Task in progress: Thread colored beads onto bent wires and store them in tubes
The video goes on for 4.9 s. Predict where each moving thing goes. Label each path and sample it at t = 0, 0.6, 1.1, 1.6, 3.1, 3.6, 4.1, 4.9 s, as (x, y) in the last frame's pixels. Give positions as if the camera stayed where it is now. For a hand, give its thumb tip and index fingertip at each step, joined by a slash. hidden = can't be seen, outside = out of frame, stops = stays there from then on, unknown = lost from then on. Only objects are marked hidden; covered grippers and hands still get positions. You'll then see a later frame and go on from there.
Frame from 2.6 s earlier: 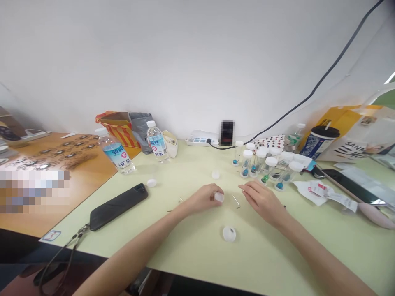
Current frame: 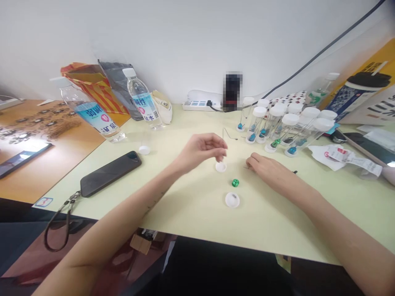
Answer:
bent wire with small ring: (225, 134) (236, 162) (237, 165) (236, 167) (242, 162) stops
small metal hex key: hidden hidden hidden (252, 170) hidden (237, 186) (235, 184) (235, 188)
white cap holding tiny screws: (232, 200) (232, 200) (232, 200) (232, 200) (232, 184) stops
left hand: (225, 153)/(223, 150) (243, 175)/(238, 176) (239, 176)/(238, 178) (236, 176)/(236, 173) (230, 191)/(237, 186) (232, 193)/(237, 185) (231, 194)/(237, 186) (233, 196)/(236, 186)
right hand: (255, 167)/(251, 171) (262, 169)/(258, 173) (256, 163)/(255, 165) (259, 167)/(253, 168) (254, 179)/(256, 185) (245, 186)/(244, 192) (246, 183)/(242, 189) (248, 185)/(242, 189)

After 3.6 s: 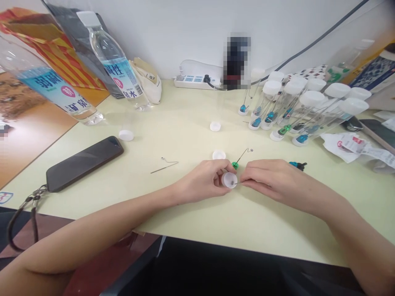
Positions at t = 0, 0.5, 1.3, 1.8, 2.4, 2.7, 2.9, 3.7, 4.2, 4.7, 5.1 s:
green bead: (235, 165) (235, 165) (235, 165) (235, 165) (235, 165) (235, 165) (235, 165) (234, 165) (226, 152) (228, 156) (227, 157)
bent wire with small ring: (244, 153) (244, 153) (244, 153) (244, 153) (244, 153) (244, 153) (244, 153) (243, 151) (216, 128) (226, 132) (228, 133)
small metal hex key: (238, 183) (236, 180) (235, 183) (235, 182) (237, 181) (239, 177) (242, 173) (253, 163) (241, 157) (238, 159) (238, 160)
left hand: (231, 189)/(237, 180) (230, 190)/(237, 181) (232, 192)/(236, 180) (233, 192)/(236, 180) (236, 192)/(235, 179) (237, 195)/(235, 179) (235, 199)/(235, 181) (236, 167)/(236, 164) (230, 158)/(231, 152) (233, 163)/(231, 159) (234, 165)/(230, 160)
right hand: (248, 182)/(245, 188) (248, 179)/(242, 183) (250, 180)/(242, 184) (250, 180)/(246, 185) (251, 178)/(244, 183) (255, 175)/(248, 181) (256, 170)/(251, 176) (262, 167)/(258, 171) (252, 165)/(248, 167) (252, 165)/(247, 170) (251, 165)/(247, 171)

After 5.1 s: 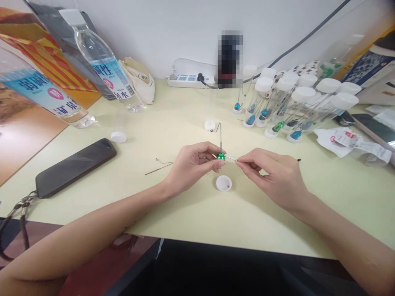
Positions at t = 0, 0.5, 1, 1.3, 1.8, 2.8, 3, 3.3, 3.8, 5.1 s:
green bead: (221, 156) (221, 158) (220, 161) (221, 165) (214, 154) (214, 156) (214, 157) (216, 159) stops
bent wire with small ring: (220, 132) (225, 137) (232, 147) (234, 156) (218, 136) (218, 140) (216, 139) (215, 143) (212, 139) (214, 147)
small metal hex key: (231, 159) (232, 159) (231, 165) (231, 169) (234, 159) (235, 162) (232, 161) stops
left hand: (227, 164)/(223, 159) (227, 166)/(224, 161) (226, 167)/(225, 164) (227, 170)/(230, 170) (226, 161)/(227, 163) stops
right hand: (245, 164)/(241, 169) (252, 163)/(242, 165) (237, 168)/(237, 176) (235, 172)/(243, 180) (238, 170)/(238, 160) (237, 167)/(234, 153) (247, 161)/(239, 159) (248, 164)/(242, 172) (249, 167)/(239, 167) (241, 163)/(231, 159)

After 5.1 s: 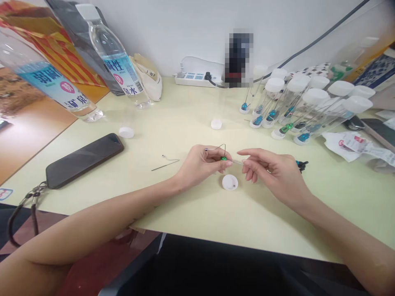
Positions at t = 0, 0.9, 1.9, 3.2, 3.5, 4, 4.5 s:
green bead: (224, 159) (224, 158) (221, 154) (219, 152) (220, 153) (224, 159) (222, 156)
bent wire with small ring: (222, 146) (222, 144) (216, 135) (214, 131) (218, 133) (227, 150) (229, 146)
small metal hex key: (237, 162) (235, 161) (236, 159) (233, 154) (234, 157) (235, 164) (235, 161)
right hand: (248, 163)/(238, 158) (248, 166)/(236, 169) (246, 166)/(237, 161) (242, 168)/(236, 157) (247, 167)/(237, 162) (243, 165)/(235, 167) (248, 165)/(240, 167)

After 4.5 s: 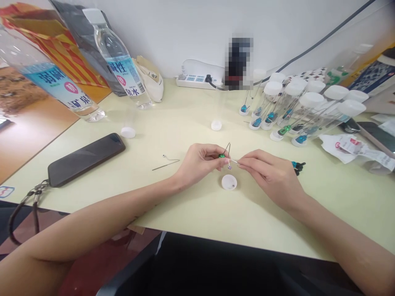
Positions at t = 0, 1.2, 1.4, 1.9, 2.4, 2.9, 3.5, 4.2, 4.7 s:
bent wire with small ring: (229, 146) (228, 147) (229, 145) (230, 143) (232, 136) (234, 138) (218, 134) (209, 130) (217, 130)
small metal hex key: (235, 161) (237, 163) (237, 163) (237, 162) (238, 161) (240, 164) (251, 145) (263, 150) (263, 146)
left hand: (232, 162)/(233, 161) (233, 162)/(232, 162) (233, 164)/(232, 165) (235, 164)/(234, 163) (235, 164)/(231, 159) (234, 166)/(228, 160) (224, 146)/(223, 151) (231, 154)/(227, 151) (232, 155)/(232, 154)
right hand: (247, 165)/(239, 167) (244, 162)/(238, 167) (243, 160)/(234, 162) (244, 159)/(236, 160) (245, 156)/(240, 158) (245, 158)/(240, 158) (254, 148)/(252, 146) (275, 135)/(274, 145) (265, 142)/(259, 147)

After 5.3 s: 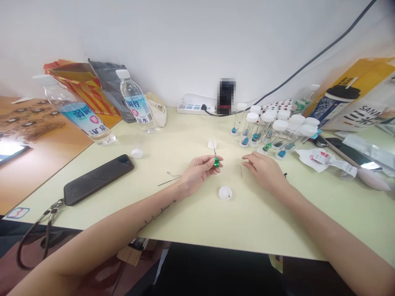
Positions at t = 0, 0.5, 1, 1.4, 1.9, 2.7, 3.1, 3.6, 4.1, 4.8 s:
green bead: (216, 162) (215, 162) (215, 161) (218, 164) (222, 165) (223, 162) (221, 162) (223, 165) (224, 169) (225, 169)
bent wire with small ring: (214, 147) (205, 154) hidden hidden hidden (210, 154) (206, 150) (208, 157) stops
small black knob: hidden (283, 177) (272, 156) (230, 181) (230, 173) (229, 175) (229, 168) (234, 170) (231, 174) (231, 176)
left hand: (218, 160)/(222, 161) (214, 156)/(216, 160) (216, 157)/(216, 160) (218, 159)/(218, 163) (222, 163)/(222, 163) (224, 163)/(224, 162) (223, 164)/(223, 161) (226, 169)/(224, 163) (229, 173)/(226, 168) (229, 173)/(227, 169)
right hand: (246, 162)/(243, 161) (289, 169)/(288, 171) (275, 154)/(275, 160) (230, 177)/(230, 182) (232, 175)/(233, 176) (229, 178)/(226, 181) (235, 172)/(222, 165) (231, 175)/(233, 171) (229, 178)/(231, 177) (228, 181)/(230, 179)

